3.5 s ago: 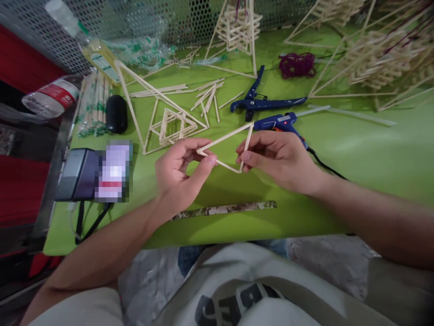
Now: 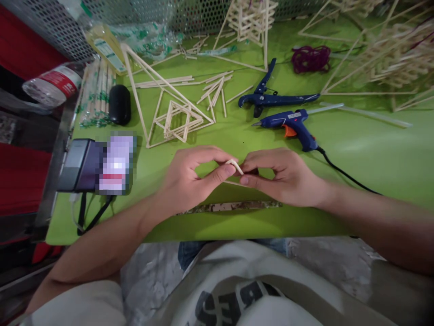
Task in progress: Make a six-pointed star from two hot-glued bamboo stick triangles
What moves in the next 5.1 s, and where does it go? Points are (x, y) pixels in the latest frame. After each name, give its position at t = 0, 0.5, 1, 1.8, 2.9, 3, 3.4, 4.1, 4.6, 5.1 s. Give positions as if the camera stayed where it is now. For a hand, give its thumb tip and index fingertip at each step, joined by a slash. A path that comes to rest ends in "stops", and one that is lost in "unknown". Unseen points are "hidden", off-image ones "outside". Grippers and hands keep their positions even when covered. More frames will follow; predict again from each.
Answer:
small bamboo stick triangle: (235, 172) (233, 174) (239, 180) (234, 167) (239, 173) (239, 174) (249, 172) (245, 171) (225, 155) (221, 154)
left hand: (239, 167)/(240, 166) (239, 173)/(246, 177) (247, 181)/(248, 186) (238, 163)/(238, 161) (235, 178)/(252, 153) (236, 181)/(255, 155) (238, 185)/(261, 166) (239, 180)/(256, 170) (225, 148)/(222, 137) (222, 145)/(218, 133)
right hand: (236, 186)/(243, 185) (244, 181)/(242, 173) (248, 181)/(241, 190) unknown

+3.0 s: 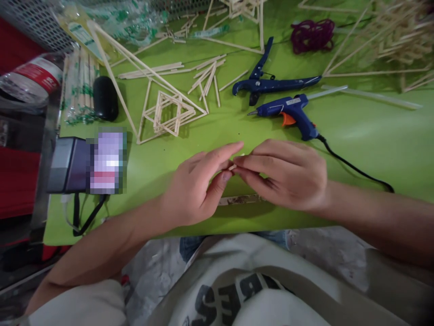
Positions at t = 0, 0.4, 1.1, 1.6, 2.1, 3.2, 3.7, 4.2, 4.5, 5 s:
small bamboo stick triangle: (233, 168) (243, 165) (238, 164) (216, 148) (212, 147) (211, 147) (213, 149) (210, 147) (211, 148) (217, 146)
left hand: (229, 175)/(248, 146) (232, 180)/(255, 158) (233, 175)/(250, 163) (215, 140)/(213, 129) (211, 137)/(208, 125) (211, 139)/(209, 126) (212, 142)/(212, 129) (195, 126)/(196, 122) (196, 126)/(197, 121) (191, 115)/(197, 128)
right hand: (240, 170)/(231, 174) (242, 175)/(240, 181) (248, 176)/(250, 188) (275, 110)/(296, 142) (262, 147)/(270, 147) (312, 67)/(321, 29) unknown

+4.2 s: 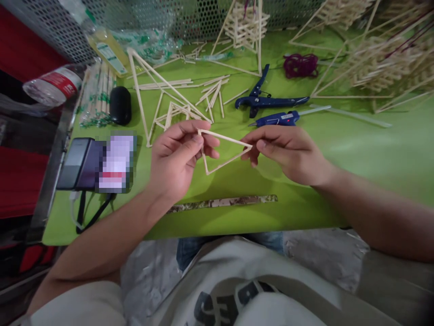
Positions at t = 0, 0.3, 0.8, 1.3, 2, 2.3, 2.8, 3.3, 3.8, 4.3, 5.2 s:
small bamboo stick triangle: (220, 149) (221, 150) (225, 149) (230, 148) (232, 147) (233, 147) (239, 140) (237, 158) (236, 161) (233, 163) (232, 163)
six-pointed bamboo stick star: (178, 119) (178, 119) (178, 119) (178, 119) (178, 121) (178, 119) (182, 133) (233, 169) stops
left hand: (210, 131)/(210, 128) (210, 132)/(210, 127) (207, 123)/(210, 133) (206, 128)/(211, 134) (184, 132)/(178, 120) (176, 135)/(173, 136) (175, 148)/(173, 157) (219, 182)/(215, 183) (213, 164)/(225, 162) (204, 160)/(215, 164) (209, 166)/(220, 149)
right hand: (250, 144)/(243, 147) (249, 147)/(249, 151) (248, 142)/(252, 148) (254, 135)/(255, 143) (250, 133)/(253, 142) (249, 133)/(253, 143) (257, 127)/(260, 137) (245, 144)/(253, 152) (236, 156)/(247, 158) (244, 153)/(244, 151) (251, 153)/(248, 154)

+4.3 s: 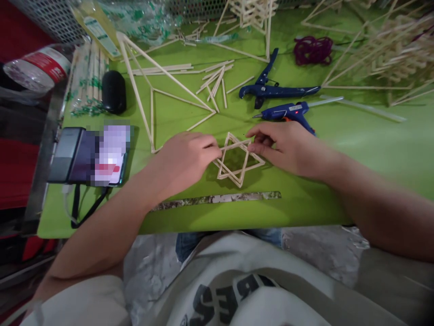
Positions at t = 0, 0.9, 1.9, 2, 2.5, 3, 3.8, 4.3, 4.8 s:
left hand: (204, 154)/(215, 158) (209, 160)/(221, 142) (202, 156)/(203, 144) (202, 160)/(200, 152) (215, 168)/(205, 174) (215, 167)/(204, 176) (211, 160)/(211, 158) (199, 154)/(209, 156) (202, 154)/(205, 157)
right hand: (247, 147)/(247, 145) (254, 147)/(251, 148) (249, 153)/(260, 159) (250, 152)/(259, 157) (251, 154)/(259, 162) (244, 153)/(258, 162) (253, 153)/(249, 152) (251, 152)/(248, 153) (249, 152)/(246, 151)

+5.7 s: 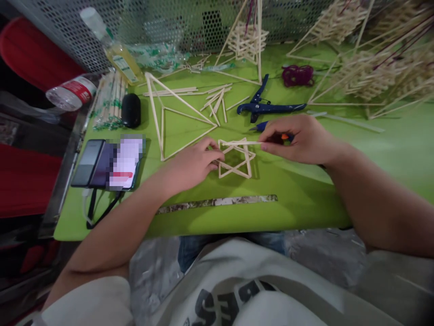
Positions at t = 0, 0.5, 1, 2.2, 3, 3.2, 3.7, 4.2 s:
small bamboo stick triangle: (240, 145) (245, 127) (245, 119) (227, 158) (222, 160) (218, 160) (236, 82) (221, 94)
six-pointed bamboo stick star: (234, 159) (229, 159) (207, 147) (187, 129) (187, 129) (187, 129) hidden hidden
left hand: (215, 164)/(221, 162) (214, 166)/(215, 166) (203, 161)/(194, 166) (217, 157)/(209, 155) (209, 168)/(209, 175) (210, 169)/(207, 173) (192, 131)/(187, 148) (167, 118)/(164, 140)
right hand: (259, 146)/(260, 148) (262, 126)/(264, 129) (264, 123)/(263, 123) (249, 161)/(245, 166) (237, 168)/(237, 167) (237, 163)/(239, 164) (260, 83)/(257, 81) (227, 95)/(222, 89)

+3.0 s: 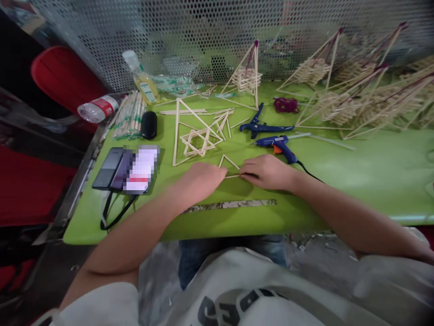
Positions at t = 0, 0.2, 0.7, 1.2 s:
small bamboo stick triangle: (228, 169) (225, 169) (240, 108) (227, 115)
left hand: (217, 175)/(217, 182) (218, 177)/(215, 180) (211, 143)/(205, 156) (196, 132)/(190, 148)
right hand: (241, 176)/(240, 176) (241, 173)/(242, 173) (259, 110)/(257, 108) (232, 116)/(228, 112)

